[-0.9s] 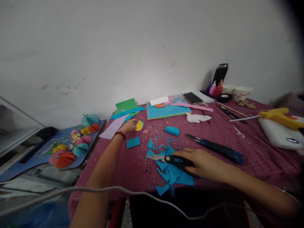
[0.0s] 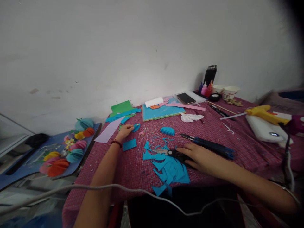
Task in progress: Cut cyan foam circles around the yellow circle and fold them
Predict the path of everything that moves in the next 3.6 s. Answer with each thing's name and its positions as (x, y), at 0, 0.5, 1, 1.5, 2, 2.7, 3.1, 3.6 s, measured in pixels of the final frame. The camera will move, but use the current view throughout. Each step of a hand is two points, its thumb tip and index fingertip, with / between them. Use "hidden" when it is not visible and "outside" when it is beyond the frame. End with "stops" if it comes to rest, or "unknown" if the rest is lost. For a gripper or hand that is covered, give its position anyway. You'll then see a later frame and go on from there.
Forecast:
yellow circle template: (137, 124) (139, 117) (148, 116) (157, 115) (168, 113) (163, 119) (164, 124) (138, 151)
cyan foam circle: hidden hidden (149, 129) (164, 136) stops
cyan foam rectangle: (130, 144) (130, 144) (130, 144) (130, 144) (130, 144) (130, 144) (132, 141) (122, 160)
left hand: (135, 128)/(134, 130) (136, 123)/(140, 117) (149, 137)/(148, 139) (147, 132)/(146, 132) unknown
right hand: (186, 159)/(175, 152) (168, 131)/(162, 131) (152, 124)/(153, 125) (163, 112)/(161, 115) (171, 111)/(172, 111) (166, 119)/(168, 118) (163, 124)/(164, 122) (138, 150)/(138, 149)

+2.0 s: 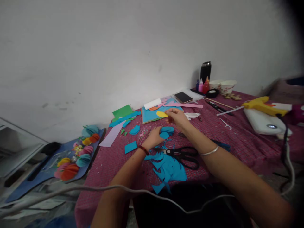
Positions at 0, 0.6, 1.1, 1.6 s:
yellow circle template: (162, 115) (159, 120) (159, 125) (136, 152)
cyan foam rectangle: (131, 147) (131, 147) (131, 143) (119, 163)
right hand: (165, 112)/(166, 113) (162, 120)/(163, 120) (158, 126)/(159, 123) (136, 152)/(136, 150)

